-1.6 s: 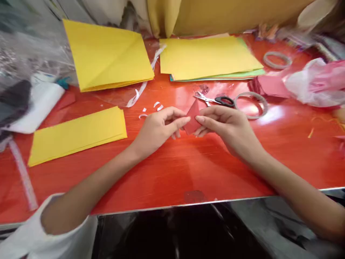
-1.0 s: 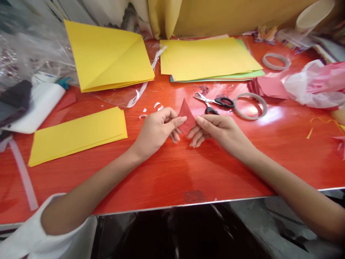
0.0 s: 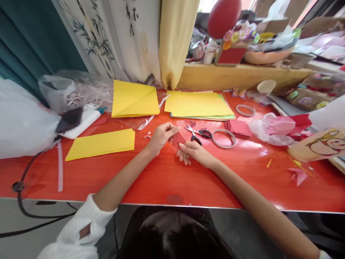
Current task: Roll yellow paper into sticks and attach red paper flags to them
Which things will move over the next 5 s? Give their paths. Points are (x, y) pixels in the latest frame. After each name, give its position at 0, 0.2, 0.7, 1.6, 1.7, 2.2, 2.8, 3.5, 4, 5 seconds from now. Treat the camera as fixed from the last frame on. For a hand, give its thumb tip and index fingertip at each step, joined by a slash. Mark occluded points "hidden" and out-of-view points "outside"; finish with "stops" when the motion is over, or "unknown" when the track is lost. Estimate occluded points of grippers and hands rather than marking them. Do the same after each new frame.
small red paper flag: (178, 140) (183, 131) (182, 129) (188, 129) (187, 129) (187, 135) (189, 130) (187, 131) (189, 129) (190, 135)
white tape backing strip: hidden hidden hidden hidden hidden hidden (186, 132) (161, 100) hidden hidden
left hand: (182, 127)/(176, 134) (188, 118)/(182, 126) (186, 127)/(180, 135) (191, 131)/(184, 138) (191, 132)/(183, 138) (185, 136)/(188, 134) (190, 131)/(182, 139) (160, 106)/(162, 109) (187, 132)/(188, 133) (187, 139)/(189, 139)
right hand: (178, 145)/(178, 155) (183, 139)/(181, 146) (189, 131)/(185, 139) (193, 132)/(192, 141) (192, 133)/(189, 141) (192, 132)/(187, 140) (191, 131)/(190, 141) (190, 133)/(195, 147) (187, 134)/(183, 129) (194, 129)/(180, 129)

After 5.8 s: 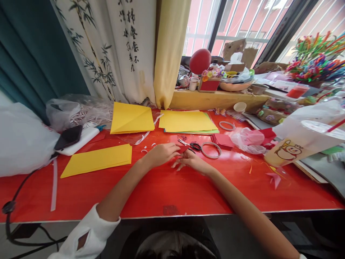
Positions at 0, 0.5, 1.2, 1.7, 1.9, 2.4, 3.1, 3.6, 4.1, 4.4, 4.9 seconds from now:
right hand: (176, 160)/(174, 151) (176, 156)/(176, 155) (175, 156)/(176, 155) (179, 154)/(176, 154) (179, 153)/(176, 154) stops

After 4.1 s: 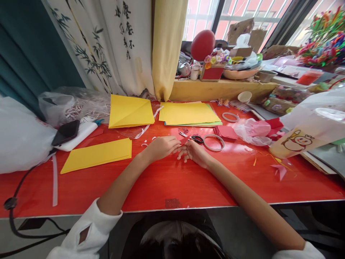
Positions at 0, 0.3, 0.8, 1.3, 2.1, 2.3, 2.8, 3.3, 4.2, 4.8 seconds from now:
right hand: (184, 144)/(177, 148) (184, 144)/(177, 147) (183, 145)/(179, 148) (183, 147)/(181, 149) (182, 148)/(181, 152) stops

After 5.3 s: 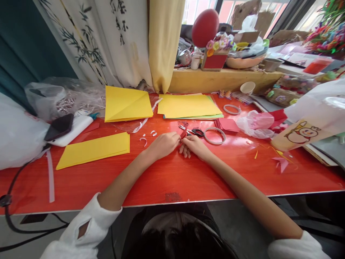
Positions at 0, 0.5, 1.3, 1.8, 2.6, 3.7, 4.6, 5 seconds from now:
small red paper flag: (183, 135) (183, 135) (182, 140) (184, 144) (181, 139) (184, 142) (180, 131) (180, 135)
left hand: (180, 140)/(179, 142) (179, 140)/(179, 142) (179, 142)/(180, 146) (181, 146)/(181, 149) (183, 136)/(180, 141) (187, 136)/(182, 144) (177, 125)/(177, 126) (179, 128)/(178, 128)
right hand: (180, 142)/(181, 147) (181, 144)/(179, 147) (185, 146)/(184, 151) (187, 148)/(187, 154) (184, 141)/(182, 147) (187, 145)/(194, 153) (189, 126)/(187, 133) (183, 135)/(182, 139)

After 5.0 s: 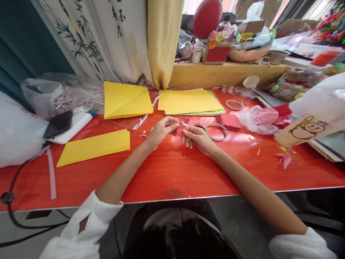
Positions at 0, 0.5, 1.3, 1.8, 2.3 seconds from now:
small red paper flag: (181, 131) (183, 130) (178, 142) hidden hidden
left hand: (179, 124)/(179, 124) (170, 113)/(179, 131) (130, 117)/(116, 102) (125, 115)/(123, 108) (127, 112)/(128, 109)
right hand: (184, 131)/(183, 135) (186, 131)/(183, 137) (179, 145)/(173, 131) (163, 132)/(160, 127) (157, 126)/(153, 118)

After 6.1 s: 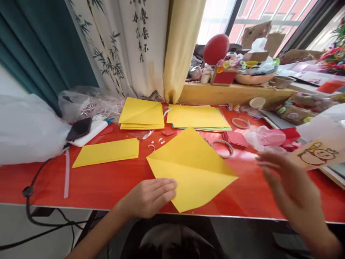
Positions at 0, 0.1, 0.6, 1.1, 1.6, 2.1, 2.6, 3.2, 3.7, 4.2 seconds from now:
creased square yellow paper sheet: (189, 168) (185, 174) (183, 175) (180, 167) (178, 165) stops
left hand: (168, 198)/(178, 196) (166, 206)/(174, 204) (175, 214)/(177, 215) (176, 210)/(177, 214) (176, 204)/(178, 204) (176, 211)/(177, 209) (175, 207)/(177, 209) (173, 212)/(177, 211) stops
right hand: (257, 175)/(259, 155) (235, 216)/(227, 197) (192, 218)/(189, 211) (189, 210)/(184, 203) (184, 211)/(180, 206) (185, 210)/(181, 208) (185, 210)/(182, 210) (185, 212)/(180, 210) (184, 215)/(180, 214) (184, 211)/(180, 209)

